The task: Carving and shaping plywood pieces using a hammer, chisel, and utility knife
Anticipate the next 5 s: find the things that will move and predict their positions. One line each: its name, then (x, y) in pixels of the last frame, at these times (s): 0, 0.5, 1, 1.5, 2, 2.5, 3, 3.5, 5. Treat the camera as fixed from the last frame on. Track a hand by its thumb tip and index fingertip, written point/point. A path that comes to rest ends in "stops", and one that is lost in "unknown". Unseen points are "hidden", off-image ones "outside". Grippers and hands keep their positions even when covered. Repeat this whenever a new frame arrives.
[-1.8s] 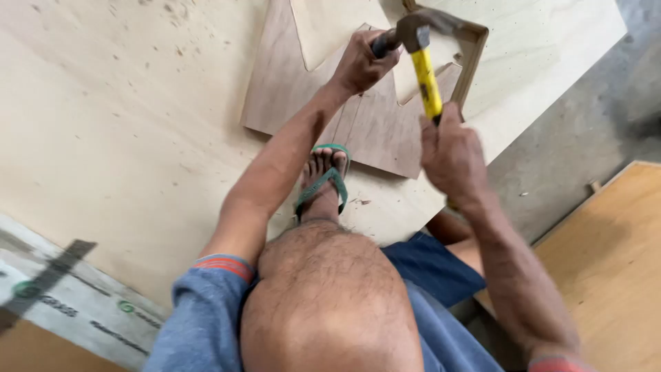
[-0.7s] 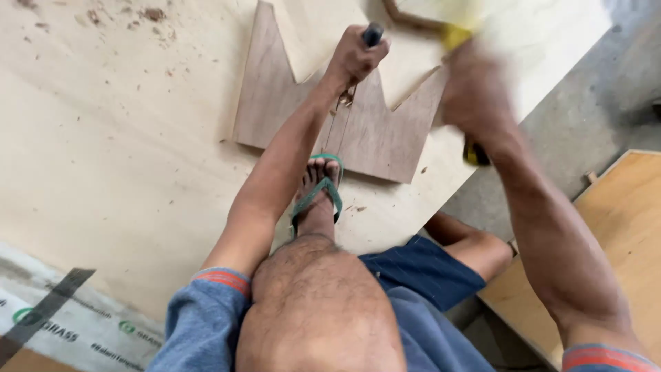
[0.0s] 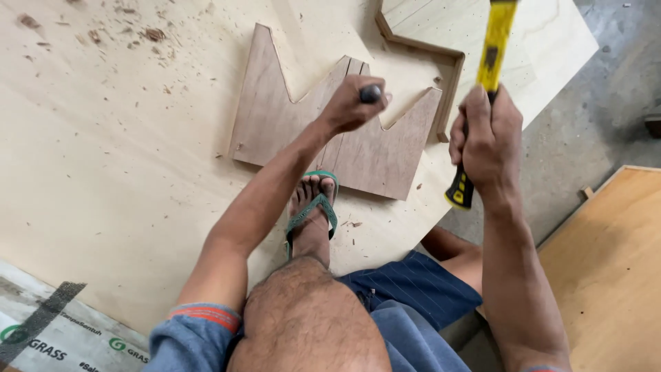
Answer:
yellow-handled claw hammer: (487, 77) (464, 112) (509, 93) (430, 105) (473, 145) (439, 169) (494, 161) (399, 154) (429, 170)
dark blue-handled chisel: (368, 95) (364, 89) (364, 74) (368, 76) (344, 89) (351, 97) (349, 107) (344, 114) (350, 101)
left hand: (382, 100)/(372, 106) (385, 92)/(367, 101) (384, 79)/(366, 87) (384, 83)/(370, 91) (367, 94)/(356, 106) (372, 102)/(354, 110) (368, 113)/(348, 116) (369, 119)/(356, 116) (374, 106)/(359, 115)
right hand: (480, 88)/(464, 110) (453, 123)/(448, 134) (496, 90)/(482, 94) (424, 117)/(429, 130) (463, 161)/(459, 175) (431, 181)/(429, 196) (447, 185)/(450, 181) (401, 174)/(416, 180) (419, 186)/(411, 199)

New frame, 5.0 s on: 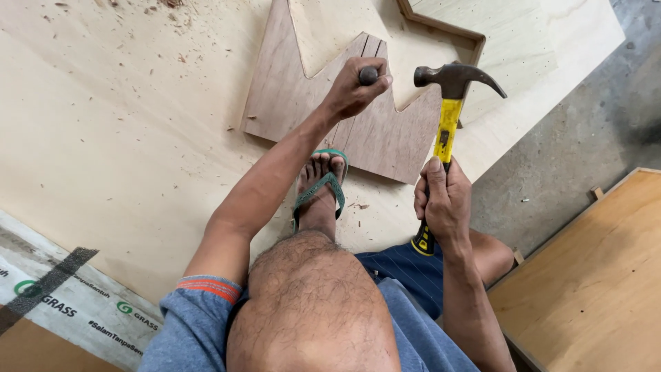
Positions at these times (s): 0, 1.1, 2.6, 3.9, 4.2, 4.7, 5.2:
yellow-handled claw hammer: (444, 145) (520, 157) (454, 164) (450, 88) (600, 22) (504, 46) (507, 38)
dark blue-handled chisel: (367, 76) (383, 84) (369, 60) (384, 61) (390, 47) stops
left hand: (391, 82)/(375, 92) (398, 96)/(384, 99) (392, 62)/(373, 75) (402, 69)/(390, 78) (402, 56)/(389, 64) (405, 56)/(388, 61) (398, 57)/(384, 63)
right hand: (433, 161)/(424, 175) (481, 172)/(478, 178) (442, 179)/(430, 190) (454, 108)/(456, 117) (585, 21)/(566, 47) (487, 51)/(483, 66) (487, 66)/(482, 79)

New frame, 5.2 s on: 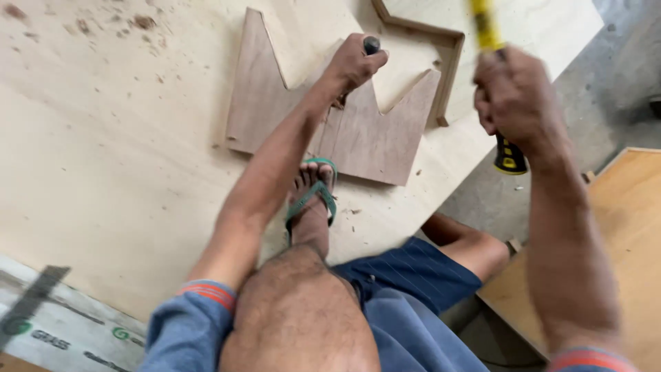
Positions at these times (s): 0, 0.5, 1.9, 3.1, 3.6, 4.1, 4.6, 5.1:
yellow-handled claw hammer: (489, 41) (461, 154) (453, 168) (437, 191) (394, 200) (389, 193) (390, 157) (389, 147)
dark blue-handled chisel: (368, 50) (330, 59) (354, 99) (287, 78) (305, 106) (325, 59) (329, 66) (335, 51)
left hand: (381, 60)/(367, 68) (361, 65)/(344, 78) (369, 110)/(351, 112) (300, 48)/(291, 61) (328, 109)/(334, 84) (353, 61)/(345, 45) (358, 70)/(349, 39) (362, 65)/(348, 55)
right hand: (470, 70)/(465, 83) (457, 164)/(443, 177) (437, 185)/(437, 186) (429, 195)/(419, 207) (389, 204)/(382, 220) (385, 196)/(377, 211) (380, 160)/(379, 175) (374, 154)/(387, 165)

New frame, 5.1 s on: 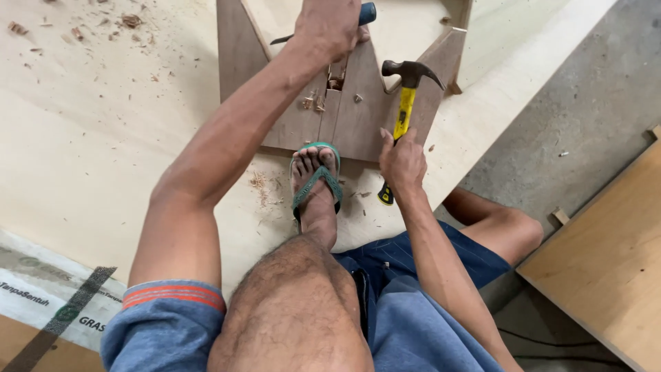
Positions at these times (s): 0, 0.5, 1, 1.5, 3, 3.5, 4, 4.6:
dark blue-handled chisel: (330, 24) (327, 23) (331, 30) (320, 96) (308, 108) (299, 92) (285, 66) (264, 27)
left hand: (362, 34)/(346, 25) (367, 35)/(345, 6) (368, 32)/outside (324, 92)/(314, 81) (336, 97)/(329, 97) (312, 83)/(313, 78) (295, 1)/(283, 1) (278, 16)/(276, 15)
right hand: (385, 132)/(401, 142) (381, 126)/(402, 139) (380, 126)/(400, 135) (375, 124)/(392, 132) (386, 131)/(397, 150) (384, 129)/(397, 143) (386, 133)/(395, 150) (385, 131)/(394, 149)

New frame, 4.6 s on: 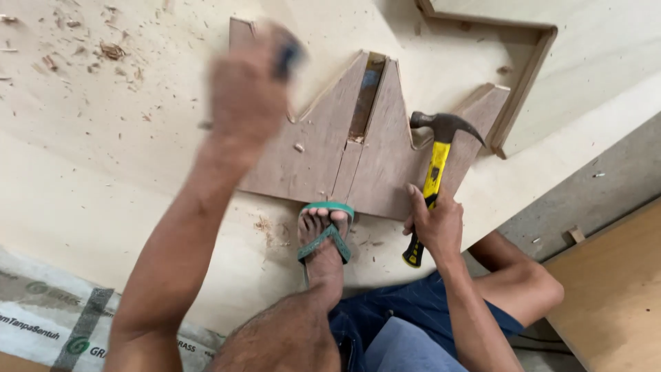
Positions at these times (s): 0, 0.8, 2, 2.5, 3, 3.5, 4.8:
yellow-handled claw hammer: (433, 181) (438, 184) (434, 178) (536, 278) (465, 218) (476, 225) (460, 238)
dark blue-handled chisel: (271, 72) (340, 136) (383, 126) (387, 141) (378, 135) (344, 105) (381, 142)
left hand: (288, 58)/(286, 56) (357, 131)/(356, 141) (412, 149)/(391, 146) (413, 157)/(392, 159) (403, 153)/(382, 151) (379, 100)/(364, 116) (395, 156)/(384, 153)
right hand: (409, 187)/(415, 209) (414, 192)/(419, 214) (420, 185)/(417, 196) (500, 297)/(506, 270) (450, 240)/(453, 241) (467, 234)/(450, 243) (450, 266)/(464, 260)

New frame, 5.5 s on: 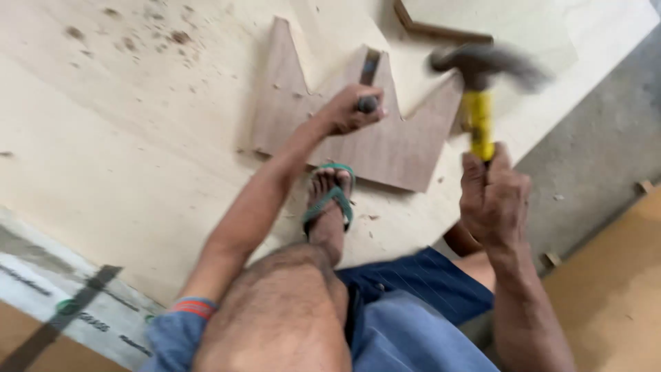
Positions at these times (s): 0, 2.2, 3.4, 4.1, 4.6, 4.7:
yellow-handled claw hammer: (480, 139) (429, 157) (533, 151) (481, 162) (500, 162) (478, 175)
dark blue-handled chisel: (367, 104) (362, 111) (374, 102) (380, 103) (348, 79) (373, 118)
left hand: (381, 116)/(371, 110) (392, 121)/(377, 118) (396, 107)/(381, 112) (393, 115)/(383, 110) (374, 89)/(364, 98) (385, 115)/(367, 119)
right hand: (463, 155)/(473, 163) (438, 168)/(447, 173) (489, 165)/(478, 182) (452, 169)/(449, 170) (485, 176)/(471, 187) (469, 185)/(455, 199)

